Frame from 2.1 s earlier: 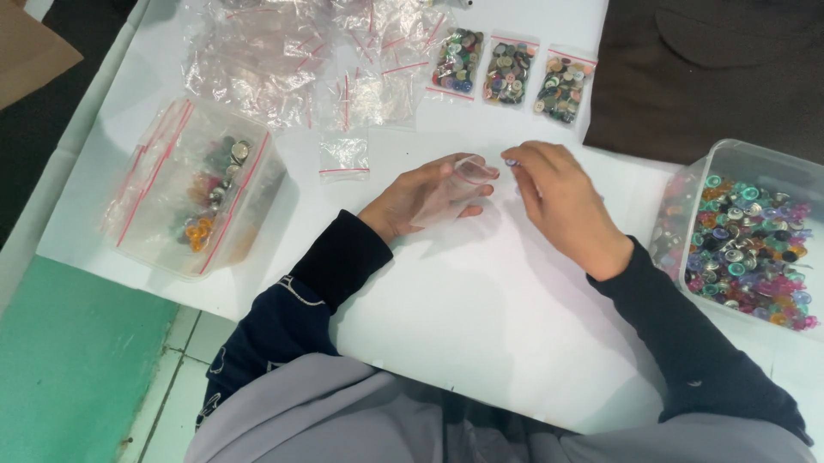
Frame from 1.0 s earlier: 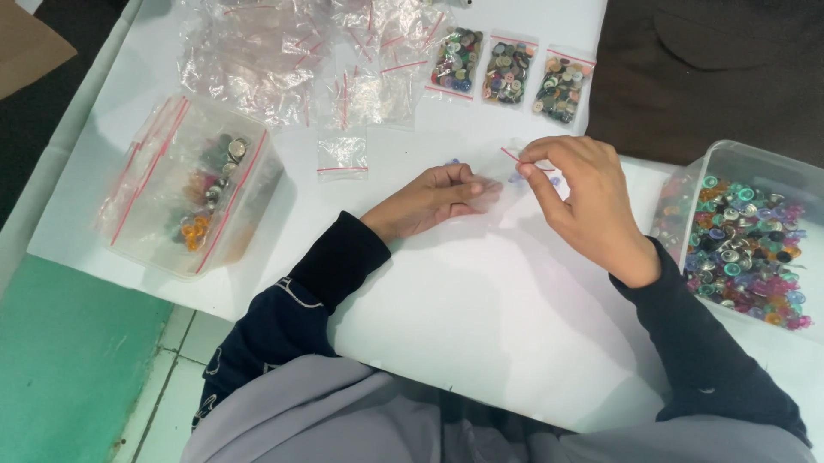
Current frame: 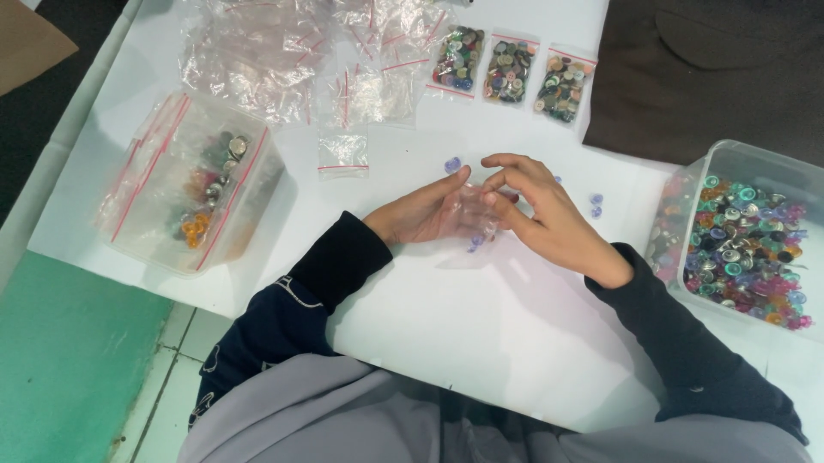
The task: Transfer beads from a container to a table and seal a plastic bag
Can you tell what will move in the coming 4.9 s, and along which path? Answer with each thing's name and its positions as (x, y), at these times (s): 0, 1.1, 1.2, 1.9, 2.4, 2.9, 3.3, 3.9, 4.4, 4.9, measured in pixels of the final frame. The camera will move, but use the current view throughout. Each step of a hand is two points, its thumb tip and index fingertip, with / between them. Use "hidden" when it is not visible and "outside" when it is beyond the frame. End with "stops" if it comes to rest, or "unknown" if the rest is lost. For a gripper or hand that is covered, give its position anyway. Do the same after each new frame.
small clear zip bag with red seal: (476, 219) (471, 205) (470, 206) (405, 148) (430, 176) (438, 199) (429, 181) (377, 146) (444, 188) (520, 193)
purple bead: (452, 165) (452, 165) (452, 165) (475, 152) (495, 141) (452, 176) hidden hidden hidden hidden
left hand: (469, 162)/(511, 203) (473, 157)/(504, 191) (472, 156)/(505, 192) (362, 100)/(424, 102) (411, 126)/(465, 146) (442, 153)/(473, 187) (406, 135)/(459, 156) (328, 99)/(384, 98) (427, 139)/(472, 166) (524, 135)/(560, 164)
right hand: (490, 197)/(482, 195) (500, 176)/(487, 160) (502, 173)/(492, 156) (461, 182)/(441, 159) (496, 150)/(492, 131) (453, 182)/(442, 166) (470, 155)/(462, 134) (399, 186)/(406, 173) (541, 211)/(536, 180) (564, 194)/(564, 181)

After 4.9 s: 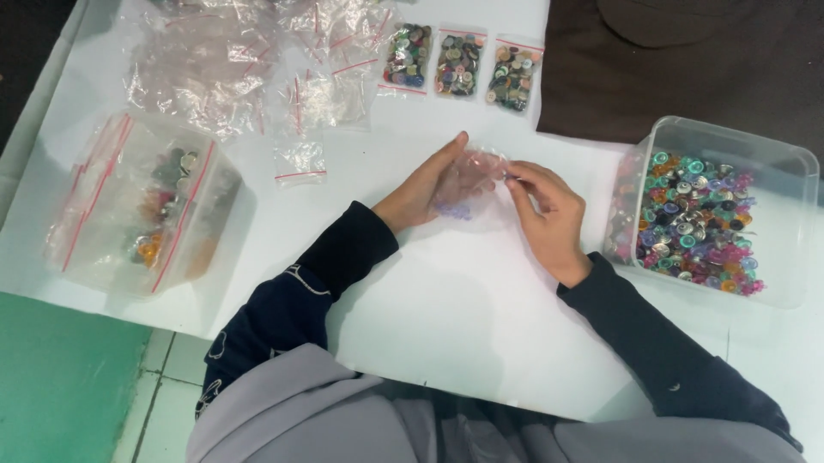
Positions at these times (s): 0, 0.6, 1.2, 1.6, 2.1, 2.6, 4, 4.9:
small clear zip bag with red seal: (469, 185) (476, 200) (457, 177) (472, 199) (474, 218) (475, 210) (502, 157) (508, 152)
purple bead: hidden hidden hidden (540, 187) (509, 212) hidden hidden hidden
left hand: (463, 128)/(507, 154) (491, 155)/(493, 197) (450, 123)/(481, 153) (484, 152)/(497, 189) (500, 193)/(511, 220) (488, 169)/(500, 212) (502, 193)/(507, 170) (497, 189)/(500, 174)
right hand: (510, 183)/(508, 170) (527, 198)/(520, 158) (516, 202)/(491, 176) (540, 191)/(542, 180) (514, 215)/(516, 208) (537, 207)/(527, 172) (504, 187)/(504, 181) (516, 180)/(513, 173)

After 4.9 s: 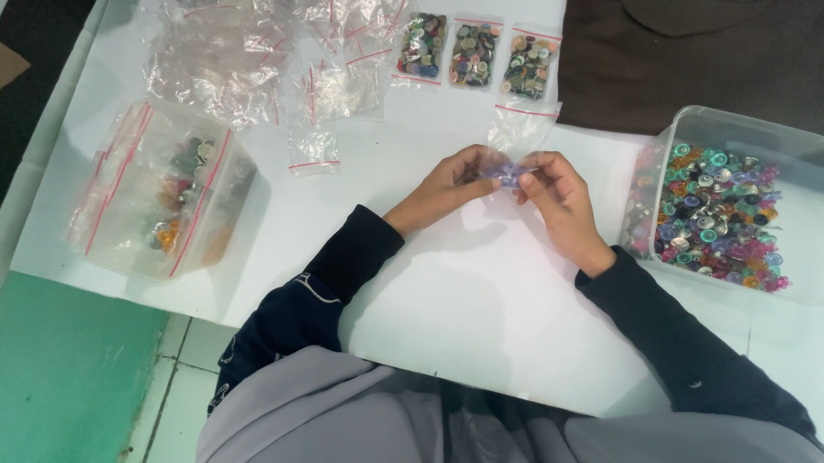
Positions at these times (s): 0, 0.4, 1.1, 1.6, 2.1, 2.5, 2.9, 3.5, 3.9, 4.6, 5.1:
small clear zip bag with red seal: (518, 145) (524, 141) (523, 169) (515, 185) (511, 170) (525, 155) (522, 155) (526, 158) (521, 159) (531, 159) (532, 165)
left hand: (505, 183)/(509, 168) (501, 183)/(502, 177) (500, 193)/(506, 174) (502, 189)/(508, 178) (506, 184)/(505, 187) (503, 184)/(502, 184) (502, 177)/(505, 174) (505, 181)/(507, 179) (504, 174)/(508, 170) (505, 186)/(506, 156) (500, 202)/(505, 166)

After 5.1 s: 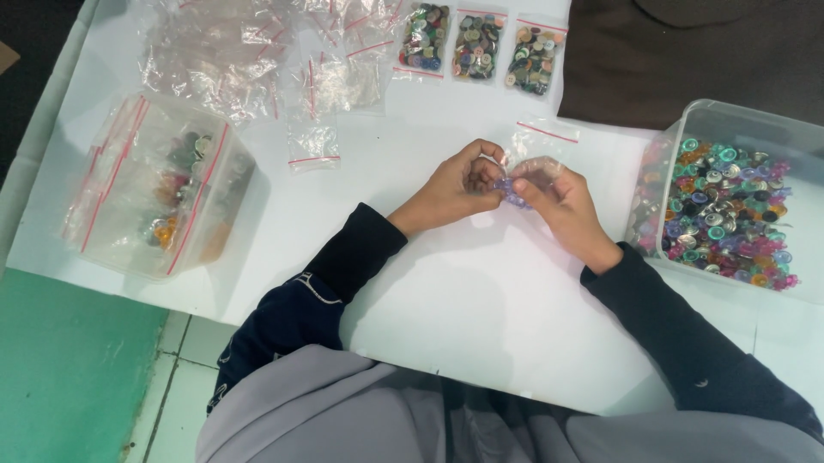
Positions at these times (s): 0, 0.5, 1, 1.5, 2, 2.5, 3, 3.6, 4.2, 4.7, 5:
left hand: (502, 198)/(507, 162) (504, 199)/(511, 164) (506, 194)/(511, 165) (511, 194)/(513, 171) (505, 177)/(504, 178) (502, 178)/(502, 181) (504, 179)/(502, 184) (510, 188)/(504, 178) (509, 181)/(505, 179) (502, 181)/(497, 179) (506, 182)/(500, 172)
right hand: (517, 182)/(513, 175) (514, 179)/(504, 179) (521, 177)/(516, 172) (523, 182)/(527, 164) (526, 176)/(533, 163) (527, 178)/(537, 163) (528, 182)/(535, 166) (519, 189)/(534, 159) (525, 187)/(533, 155) (524, 182)/(532, 154) (521, 185)/(526, 156)

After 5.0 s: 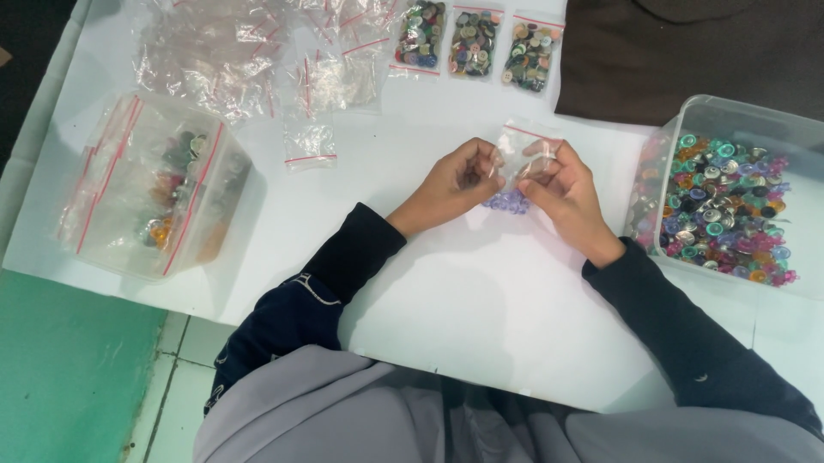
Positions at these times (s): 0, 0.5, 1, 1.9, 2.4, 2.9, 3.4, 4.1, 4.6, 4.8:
small clear zip bag with red seal: (520, 167) (496, 195) (501, 194) (500, 200) (502, 201) stops
left hand: (504, 179)/(497, 170) (497, 177)/(500, 174) (491, 156)/(488, 169) (501, 170)/(493, 172) (498, 168)/(486, 175) (499, 174)/(489, 181) (504, 180)/(495, 180) stops
right hand: (519, 183)/(523, 153) (531, 161)/(517, 175) (535, 159)/(523, 174) (524, 165)/(518, 172) (520, 166)/(517, 174) (517, 172)/(515, 176) (519, 170)/(516, 177) (516, 172)/(512, 174) stops

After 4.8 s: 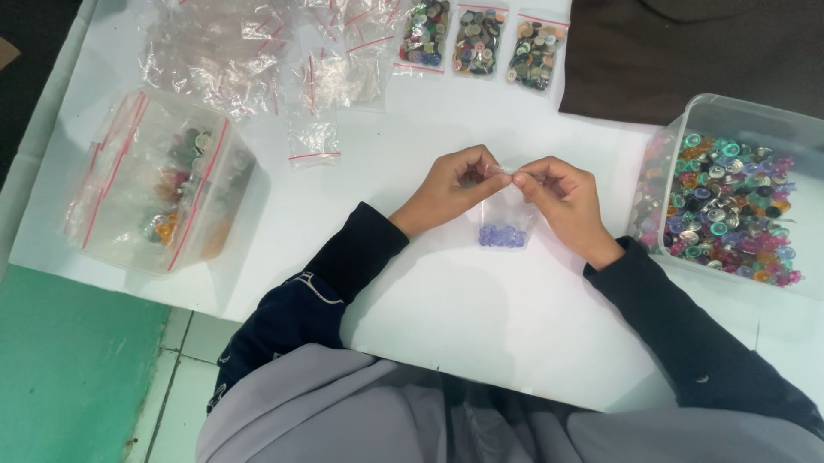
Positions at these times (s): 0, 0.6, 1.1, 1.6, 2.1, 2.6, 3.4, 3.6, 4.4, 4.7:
small clear zip bag with red seal: (505, 206) (510, 191) (512, 190) (495, 178) (446, 161) (198, 131) (116, 149) (133, 149) (139, 143) (159, 137)
left hand: (506, 179)/(499, 180) (499, 166)/(492, 175) (499, 163)/(492, 173) (477, 150)/(478, 158) (426, 178)/(421, 172) (182, 162)/(166, 169) (126, 176)/(92, 148) (147, 177)/(98, 141) (174, 171)/(70, 123) (176, 163)/(79, 123)
right hand: (515, 174)/(513, 177) (531, 164)/(523, 174) (538, 161)/(534, 178) (505, 188)/(505, 182) (455, 167)/(455, 161) (219, 120)/(227, 117) (116, 137)/(125, 141) (137, 138)/(142, 141) (175, 152)/(140, 83) (185, 138)/(180, 113)

